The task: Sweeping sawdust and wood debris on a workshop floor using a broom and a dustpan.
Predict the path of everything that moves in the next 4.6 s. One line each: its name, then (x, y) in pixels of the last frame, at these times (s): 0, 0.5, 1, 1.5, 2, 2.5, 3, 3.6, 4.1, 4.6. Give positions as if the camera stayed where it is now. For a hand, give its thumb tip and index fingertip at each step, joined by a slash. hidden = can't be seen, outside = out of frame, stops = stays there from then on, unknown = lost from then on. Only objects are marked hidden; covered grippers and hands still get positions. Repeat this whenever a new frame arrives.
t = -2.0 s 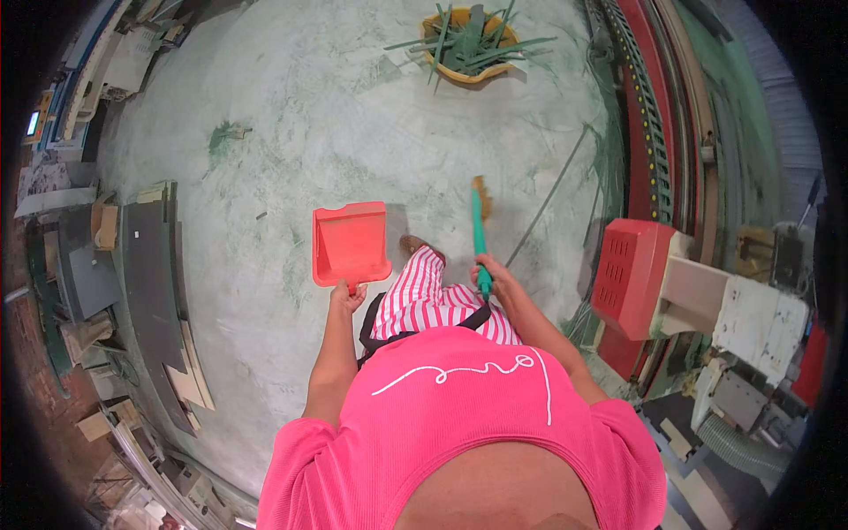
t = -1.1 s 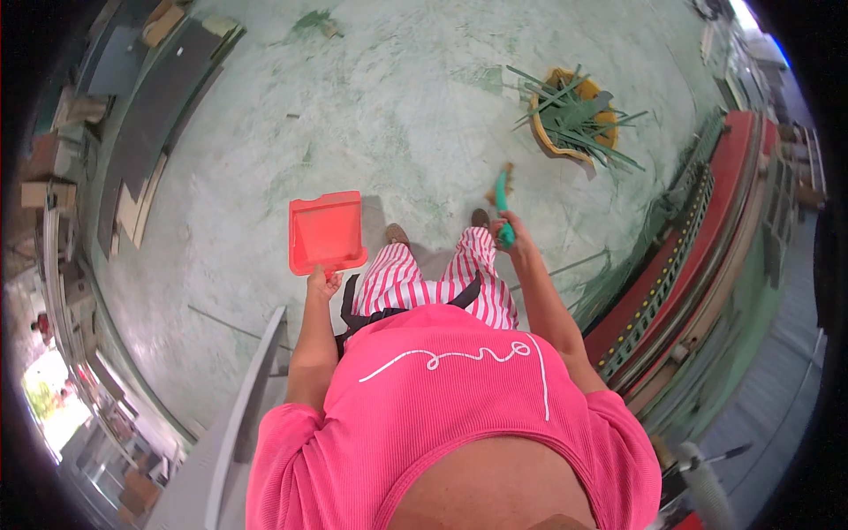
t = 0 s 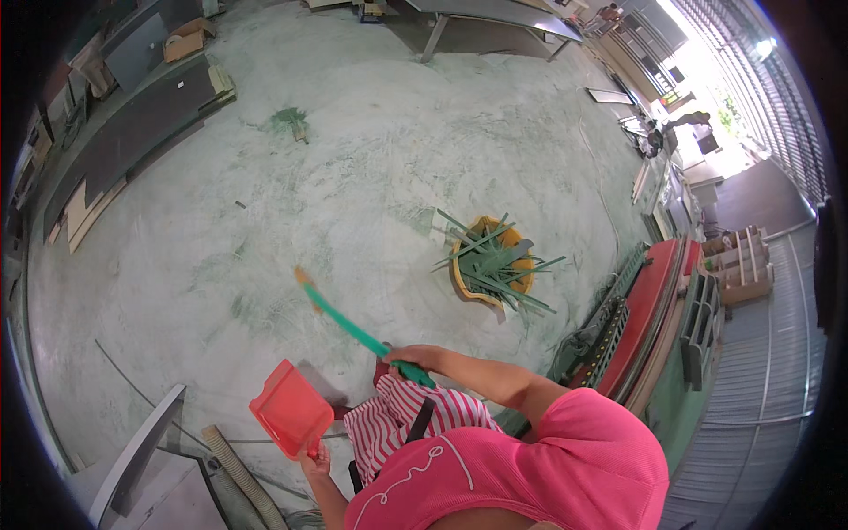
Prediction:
red plastic dustpan: (292, 411) (278, 434) (296, 398) (292, 415) (303, 418) (298, 402) (308, 408) (278, 421) (287, 400) (249, 377)
green-handled broom: (358, 333) (347, 393) (388, 342) (397, 353) (395, 329) (399, 358) (388, 324) (357, 344) (365, 325) (321, 377)
left hand: (304, 445)/(310, 438) (294, 460)/(300, 455) (307, 436)/(313, 432) (305, 449)/(312, 442) (315, 452)/(322, 444) (312, 438)/(319, 431) (320, 439)/(326, 433) (300, 444)/(302, 436) (299, 427)/(306, 418) (266, 416)/(270, 410)
right hand: (387, 361)/(392, 362) (375, 400)/(379, 405) (428, 360)/(421, 352) (430, 360)/(427, 359) (434, 348)/(425, 340) (430, 362)/(430, 362) (424, 340)/(417, 335) (385, 351)/(389, 356) (398, 340)/(398, 345) (348, 384)/(348, 384)

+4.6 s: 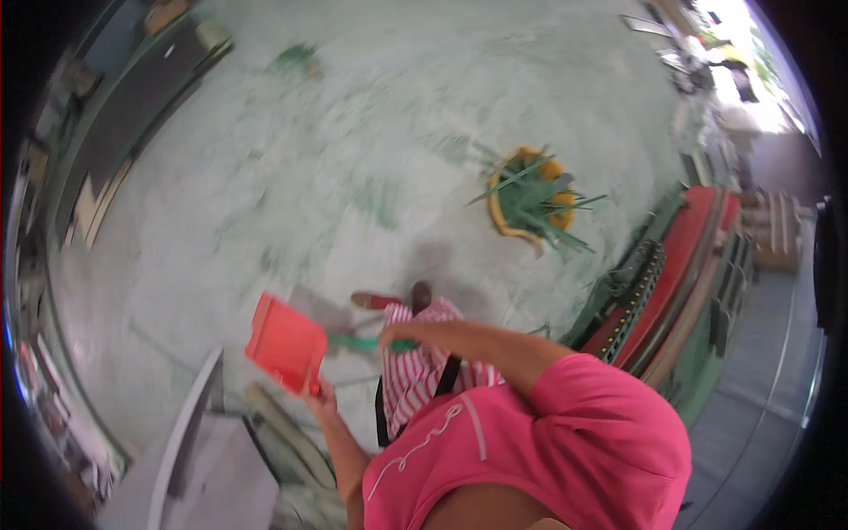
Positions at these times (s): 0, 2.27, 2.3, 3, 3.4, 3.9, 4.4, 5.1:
red plastic dustpan: (286, 344) (246, 370) (246, 369) (221, 336) (220, 365) (233, 347) (176, 290) (171, 323)
green-handled broom: (360, 343) (264, 325) (263, 321) (274, 203) (219, 315) (253, 178) (260, 224) (288, 164)
left hand: (307, 383)/(309, 374) (272, 395)/(273, 384) (270, 394)/(271, 383) (245, 362)/(248, 352) (244, 383)/(243, 373) (249, 367)/(253, 356) (192, 323)/(198, 314) (183, 350)/(187, 341)
right hand: (388, 349)/(389, 349) (289, 318)/(290, 317) (285, 320)/(287, 318) (305, 202)/(316, 194) (230, 305)/(237, 305) (275, 170)/(283, 175) (293, 217)/(299, 217) (302, 170)/(317, 165)

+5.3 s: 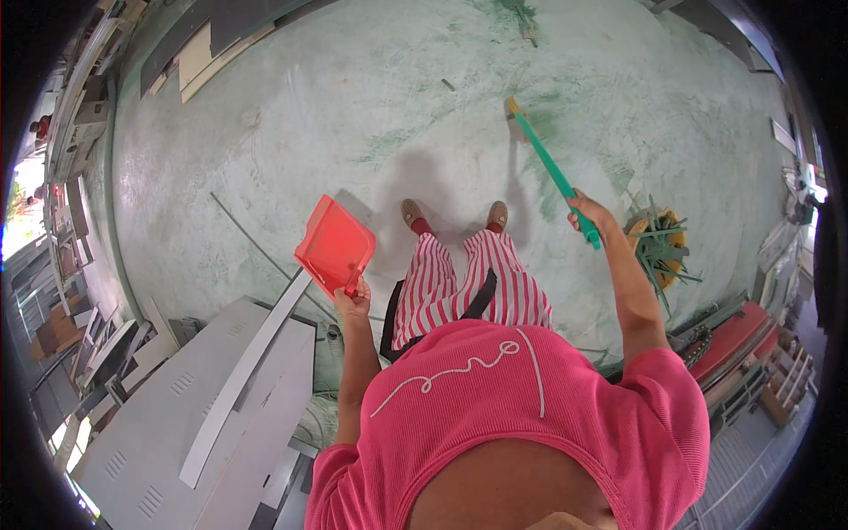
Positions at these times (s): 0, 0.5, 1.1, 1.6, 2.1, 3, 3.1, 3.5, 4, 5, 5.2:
red plastic dustpan: (335, 246) (303, 224) (298, 207) (289, 179) (292, 125) (309, 53) (305, 51) (293, 41) outside outside outside
green-handled broom: (551, 168) (386, 243) (488, 139) (378, 176) (422, 110) (393, 58) (374, 57) (446, 30) (453, 14) (501, 9) (502, 2)
left hand: (342, 284)/(350, 274) (307, 265)/(315, 256) (295, 243)/(306, 237) (287, 215)/(298, 210) (285, 161)/(297, 160) (299, 84)/(312, 84) (294, 82)/(307, 82) (282, 65)/(293, 68) (298, 20)/(309, 23) (299, 8)/(309, 11) outside/(324, 2)
right hand: (569, 202)/(570, 191) (413, 251)/(408, 246) (505, 168)/(507, 164) (413, 195)/(408, 190) (447, 127)/(445, 129) (424, 72)/(419, 82) (398, 67)/(390, 74) (460, 46)/(461, 51) (456, 33)/(466, 40) (502, 21)/(505, 26) (500, 16)/(506, 24)

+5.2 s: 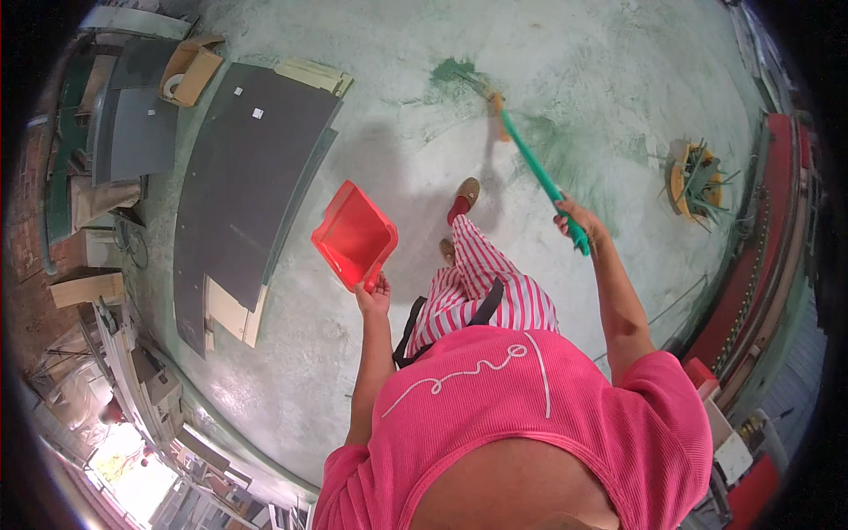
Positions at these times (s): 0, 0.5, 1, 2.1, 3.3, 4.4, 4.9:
red plastic dustpan: (354, 236) (351, 206) (345, 177) (324, 98) (349, 61) (351, 59) (357, 52)
green-handled broom: (538, 171) (421, 227) (494, 129) (398, 123) (525, 98) (559, 114) (425, 99)
left hand: (362, 278)/(372, 272) (357, 254)/(369, 249) (353, 218)/(362, 215) (311, 139)/(322, 139) (322, 91)/(331, 95) (325, 88)/(333, 93) (329, 78)/(336, 83)
right hand: (557, 204)/(557, 194) (439, 227)/(432, 226) (532, 153)/(529, 151) (424, 138)/(418, 136) (520, 135)/(522, 133) (548, 135)/(554, 136) (443, 116)/(439, 116)

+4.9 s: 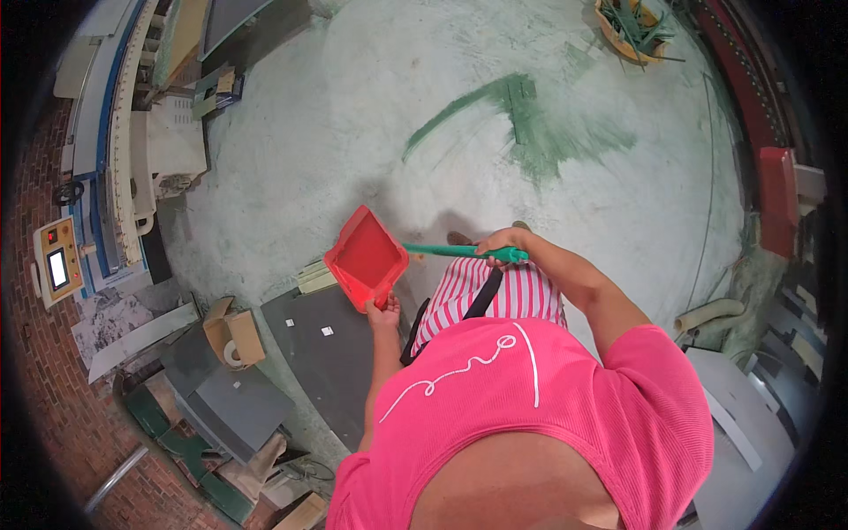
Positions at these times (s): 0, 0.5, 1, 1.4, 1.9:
red plastic dustpan: (366, 258) (361, 259) (349, 253) (342, 240) (326, 190)
green-handled broom: (453, 250) (498, 185) (476, 169) (400, 207) (469, 108)
left hand: (373, 296)/(380, 293) (366, 298)/(373, 294) (357, 291)/(364, 289) (346, 280)/(354, 277) (327, 232)/(335, 232)
right hand: (480, 255)/(473, 248) (530, 200)/(526, 195) (497, 200)/(497, 187) (420, 216)/(419, 214) (489, 122)/(492, 122)

